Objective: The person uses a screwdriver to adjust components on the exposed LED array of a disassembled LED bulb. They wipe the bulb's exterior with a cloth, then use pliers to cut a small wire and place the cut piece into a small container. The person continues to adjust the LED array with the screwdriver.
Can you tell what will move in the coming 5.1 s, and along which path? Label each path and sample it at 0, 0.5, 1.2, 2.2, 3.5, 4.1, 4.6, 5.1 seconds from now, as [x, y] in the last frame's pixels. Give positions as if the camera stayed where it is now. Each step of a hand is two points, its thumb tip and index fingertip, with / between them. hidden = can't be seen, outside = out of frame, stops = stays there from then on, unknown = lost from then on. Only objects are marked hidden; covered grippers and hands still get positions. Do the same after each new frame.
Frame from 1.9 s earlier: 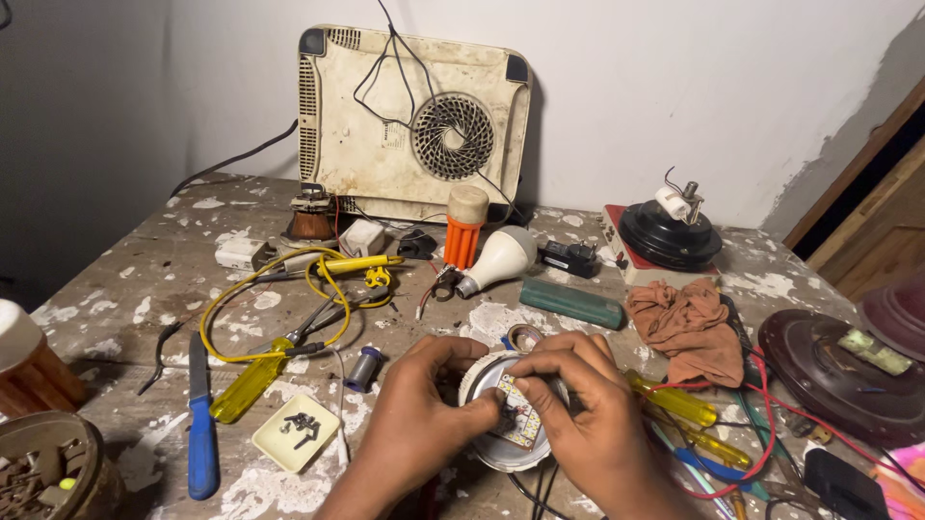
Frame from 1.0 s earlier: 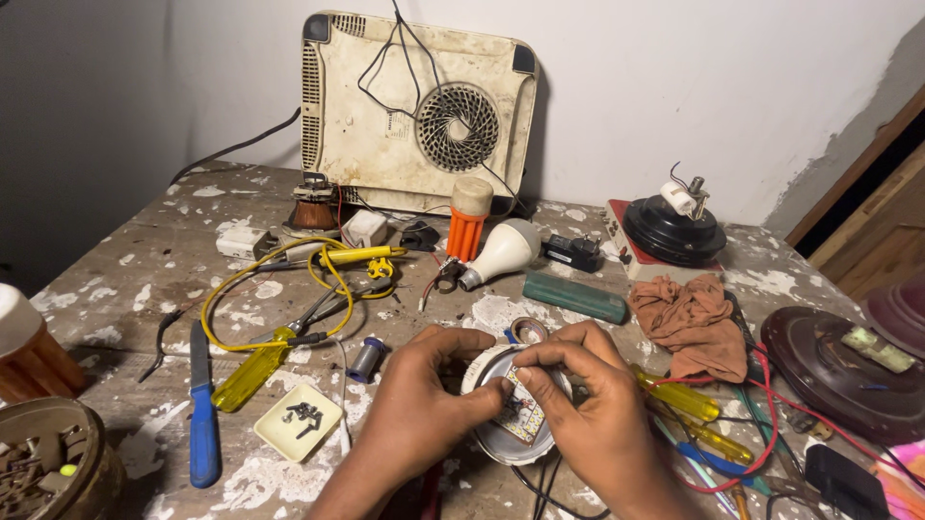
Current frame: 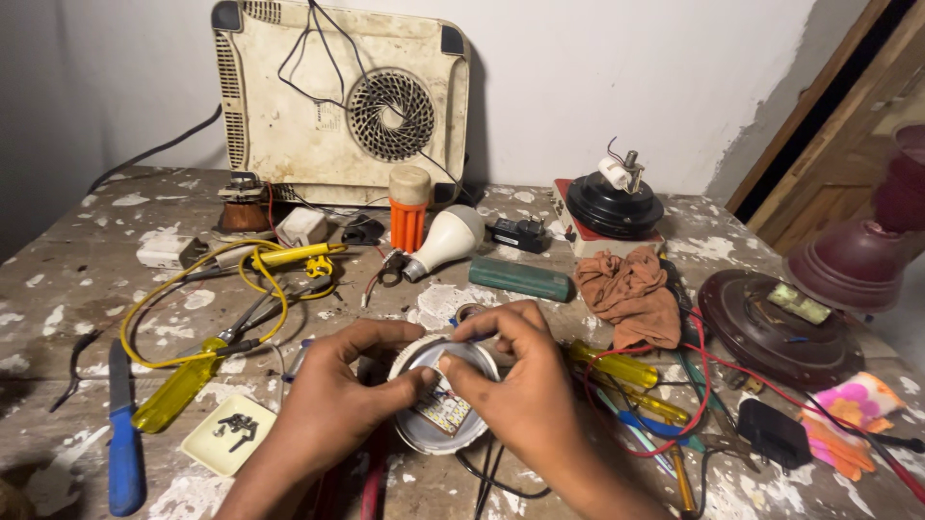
white LED bulb with exposed LED array: [442, 394] [449, 398] [444, 384] [428, 378] [440, 376] [446, 380] stops
small orange precision screwdriver: [682, 478] [682, 478] [682, 478] [682, 478] [642, 281] [543, 306] [519, 329] [511, 331]
left hand: [425, 378]/[421, 343] [437, 385]/[428, 345] [425, 371]/[416, 339] [408, 362]/[395, 332] [420, 361]/[412, 334] [428, 366]/[419, 340] stops
right hand: [452, 365]/[461, 339] [457, 367]/[461, 340] [536, 309]/[536, 278] [642, 403]/[677, 406] [678, 259]/[665, 265] [588, 302]/[581, 292] [547, 334]/[549, 314] [542, 334]/[543, 315]

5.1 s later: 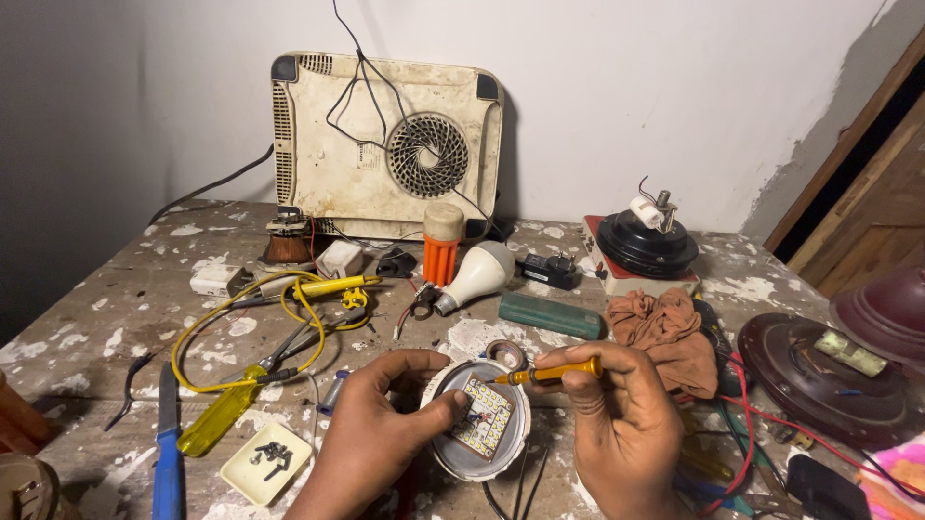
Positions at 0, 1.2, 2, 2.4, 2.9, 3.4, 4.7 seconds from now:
small orange precision screwdriver: [546, 374] [536, 381] [527, 369] [524, 363] [541, 376] [533, 362] [537, 364]
right hand: [575, 375]/[575, 355] [546, 381]/[565, 331] [539, 378]/[549, 328] [532, 378]/[550, 331] [533, 377]/[562, 354] [537, 366]/[554, 307] [532, 366]/[548, 335]

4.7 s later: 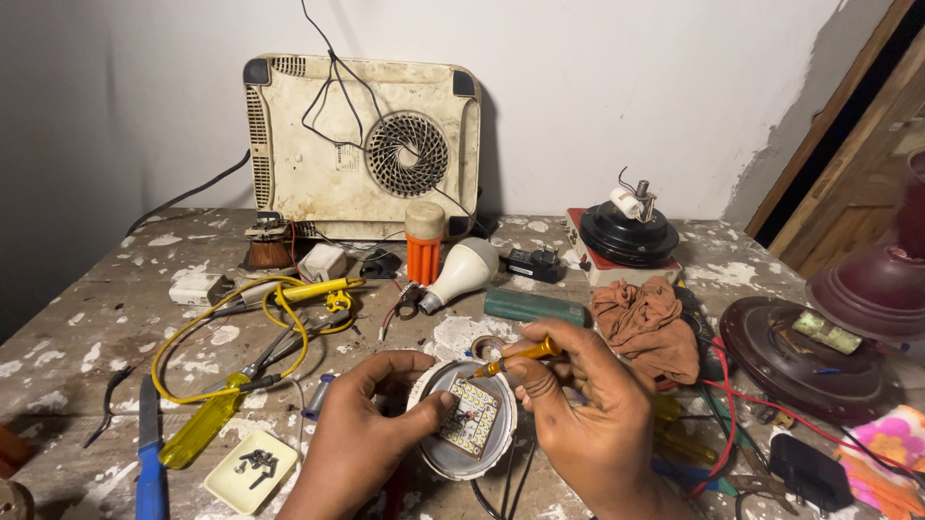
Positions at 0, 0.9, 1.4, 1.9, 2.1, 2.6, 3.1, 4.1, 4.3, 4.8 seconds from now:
white LED bulb with exposed LED array: [462, 417] [462, 418] [438, 391] [432, 382] [433, 377] [454, 388] [464, 395] [465, 384] [468, 385] [473, 387]
small orange precision screwdriver: [517, 358] [520, 366] [519, 341] [502, 393] [494, 408] [530, 379] [533, 383] [584, 349] [594, 338] [526, 379]
left hand: [446, 405]/[436, 368] [446, 406]/[435, 369] [410, 370]/[409, 364] [394, 362]/[399, 358] [389, 350]/[402, 349] [401, 367]/[402, 346] [427, 421]/[446, 352] [479, 442]/[435, 322] [482, 444]/[434, 323] [483, 447]/[441, 328]
right hand: [513, 361]/[529, 329] [520, 375]/[535, 351] [510, 356]/[506, 344] [443, 427]/[474, 349] [434, 460]/[474, 341] [489, 389]/[481, 347] [525, 404]/[488, 343] [596, 364]/[549, 365] [586, 356]/[557, 371] [531, 382]/[523, 372]

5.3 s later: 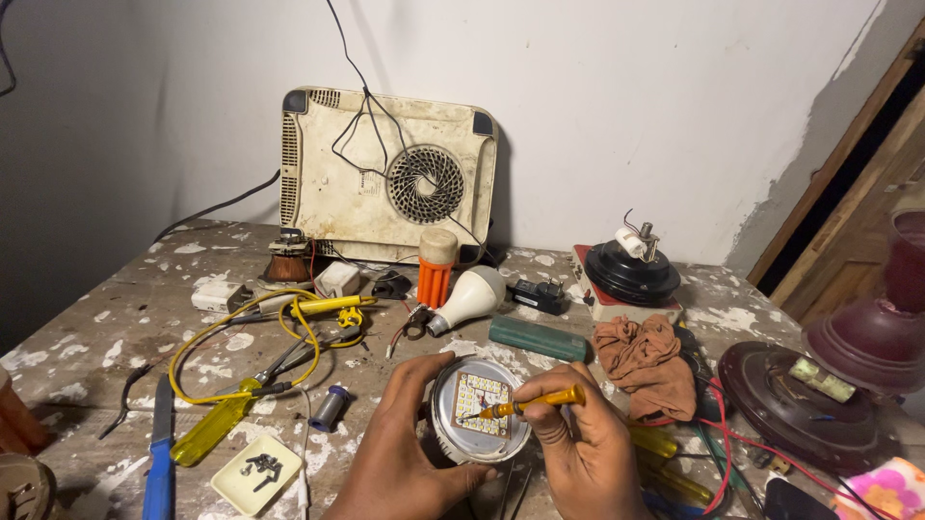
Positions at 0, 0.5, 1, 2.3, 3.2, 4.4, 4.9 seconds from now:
white LED bulb with exposed LED array: [477, 410] [469, 406] [471, 412] [480, 417] [486, 412] [514, 431] [477, 434]
small orange precision screwdriver: [528, 403] [545, 407] [576, 397] [522, 411] [646, 349] [571, 401] [597, 366]
left hand: [485, 472]/[453, 349] [479, 468]/[447, 349] [478, 471]/[453, 351] [489, 479]/[457, 355] [493, 473]/[457, 349] [486, 456]/[468, 424] [435, 414]/[430, 394]
right hand: [527, 408]/[523, 396] [496, 418]/[517, 407] [496, 410]/[516, 356] [514, 395]/[527, 382] [625, 337]/[614, 341] [528, 392]/[540, 392] [562, 371]/[565, 367]

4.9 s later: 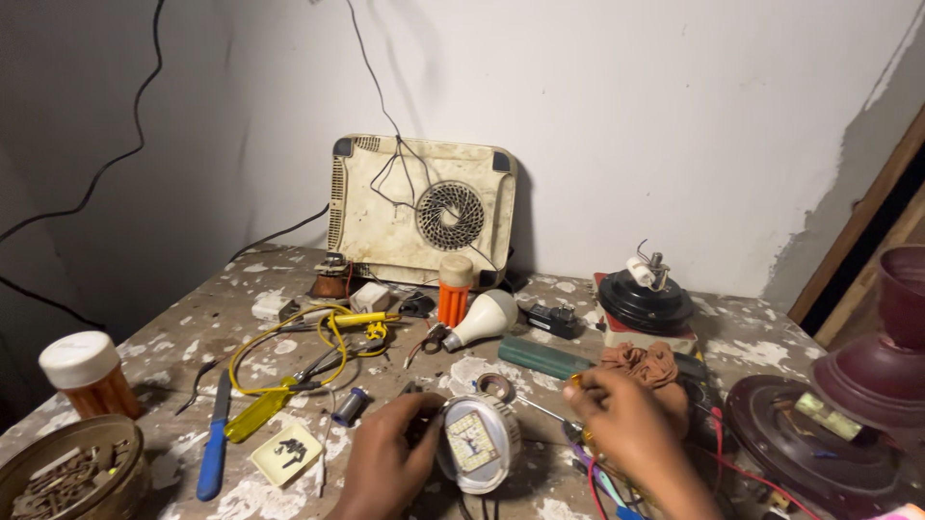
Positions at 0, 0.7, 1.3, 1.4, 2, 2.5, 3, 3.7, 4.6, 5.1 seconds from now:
white LED bulb with exposed LED array: [477, 442] [451, 446] [452, 442] [453, 442] [461, 440] [459, 411] [449, 392] [429, 371] [380, 359] [384, 363]
small orange precision screwdriver: [577, 383] [532, 437] [536, 463] stops
brown cloth rag: [646, 373] [646, 373] [629, 367] [631, 371] [639, 367] [535, 363] [525, 360] [660, 257] [522, 398] [541, 410]
left hand: [440, 420]/[438, 402] [416, 414]/[420, 402] [417, 411]/[417, 394] [418, 409]/[419, 396] [472, 492]/[451, 379] [482, 464]/[436, 363] [467, 441]/[418, 359] [441, 398]/[402, 355] [381, 362]/[377, 352] [407, 368]/[358, 345]
right hand: [563, 391]/[570, 388] [523, 446]/[534, 417] [606, 389]/[643, 355] [629, 403]/[662, 359] [663, 351]/[678, 345] [536, 383]/[549, 373] [530, 370]/[538, 366] [729, 198]/[724, 197] [414, 352]/[419, 346] [435, 364]/[441, 367]

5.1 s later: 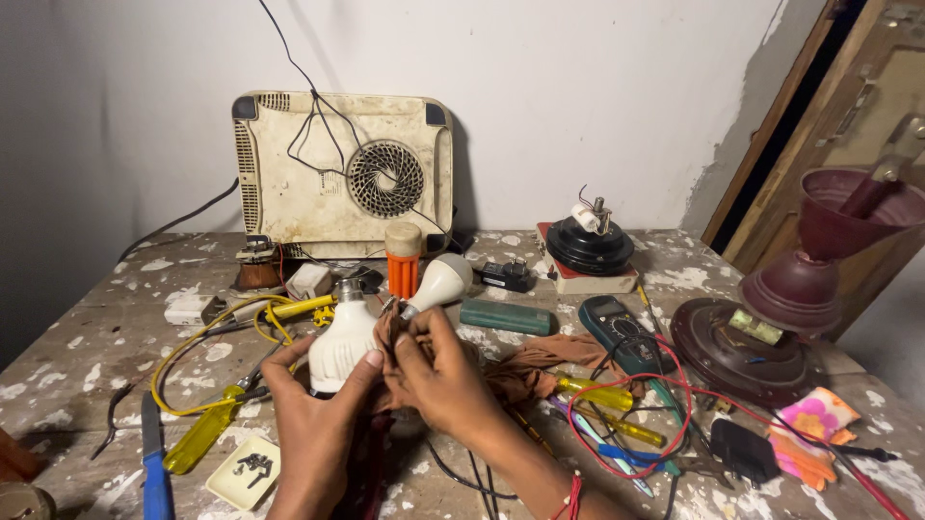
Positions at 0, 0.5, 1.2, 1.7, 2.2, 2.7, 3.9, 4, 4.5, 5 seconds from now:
white LED bulb with exposed LED array: [344, 351] [364, 361] [395, 389] [389, 391] [361, 367] [399, 369] [391, 355] [393, 356] [401, 350] [440, 314]
brown cloth rag: [520, 370] [520, 364] [514, 367] [478, 389] [562, 335] [539, 378] [643, 281] [645, 283] [660, 294] [660, 294]
left hand: [372, 353]/[310, 337] [376, 375]/[354, 352] [383, 413]/[378, 373] [355, 387]/[386, 368] [310, 366]/[361, 342] [365, 367]/[389, 357] [373, 357]/[368, 353] [379, 356]/[374, 352] [389, 368]/[382, 353] [363, 358]/[345, 349]
right hand: [400, 342]/[405, 344] [412, 330]/[410, 334] [441, 310]/[421, 340] [435, 313]/[425, 345] [612, 251]/[609, 275] [535, 364]/[547, 341] [635, 280]/[646, 255] [611, 290]/[626, 259] [407, 400]/[423, 323] [464, 344]/[432, 282]

